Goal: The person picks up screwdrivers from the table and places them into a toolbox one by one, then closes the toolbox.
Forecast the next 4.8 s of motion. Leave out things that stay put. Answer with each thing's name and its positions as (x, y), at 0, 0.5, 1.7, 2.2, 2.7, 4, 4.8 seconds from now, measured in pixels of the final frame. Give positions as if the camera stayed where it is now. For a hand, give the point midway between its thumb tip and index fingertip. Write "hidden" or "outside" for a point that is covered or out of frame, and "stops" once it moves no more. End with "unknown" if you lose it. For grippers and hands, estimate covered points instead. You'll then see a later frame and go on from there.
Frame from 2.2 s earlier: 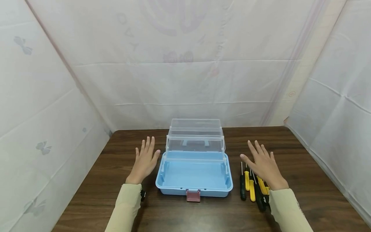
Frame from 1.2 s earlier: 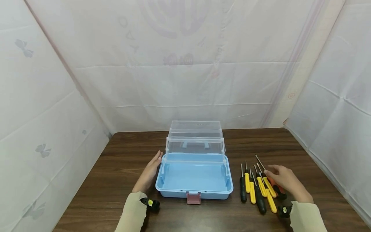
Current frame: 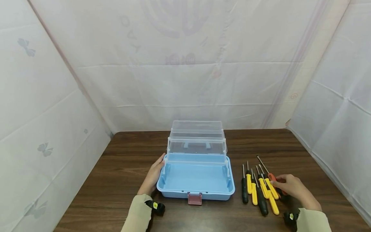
orange and black flathead screwdriver: (272, 177) (272, 177) (271, 176) (271, 174) (270, 171) (256, 163) (247, 162)
right hand: (269, 182) (270, 185) (271, 184) (271, 181) (270, 177) (256, 170) (247, 169)

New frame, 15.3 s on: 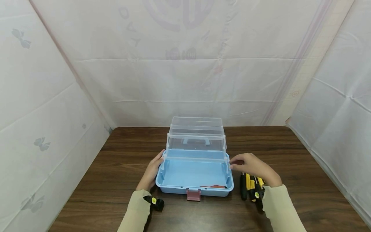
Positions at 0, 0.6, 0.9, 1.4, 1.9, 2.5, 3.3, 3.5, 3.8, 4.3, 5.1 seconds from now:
right hand: (226, 166) (244, 168) (246, 168) (248, 169) (252, 168) (253, 165) (264, 163) (266, 167) (266, 171) (264, 175) (263, 178)

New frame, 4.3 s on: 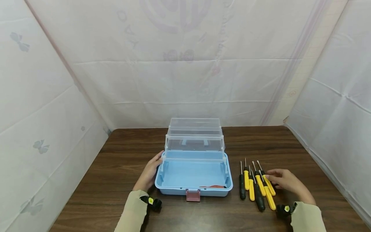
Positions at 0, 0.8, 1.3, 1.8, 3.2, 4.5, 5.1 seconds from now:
yellow screwdriver with black collar: (265, 178) (266, 178) (265, 178) (266, 177) (268, 176) (260, 164) (253, 158)
right hand: (263, 175) (262, 178) (262, 179) (263, 180) (266, 181) (257, 168) (251, 163)

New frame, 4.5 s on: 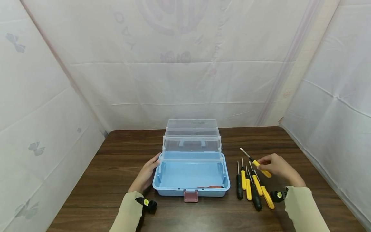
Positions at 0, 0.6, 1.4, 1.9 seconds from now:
yellow screwdriver with black collar: (256, 163) (249, 157) (239, 151) (233, 149)
right hand: (254, 167) (247, 163) (237, 155) (232, 152)

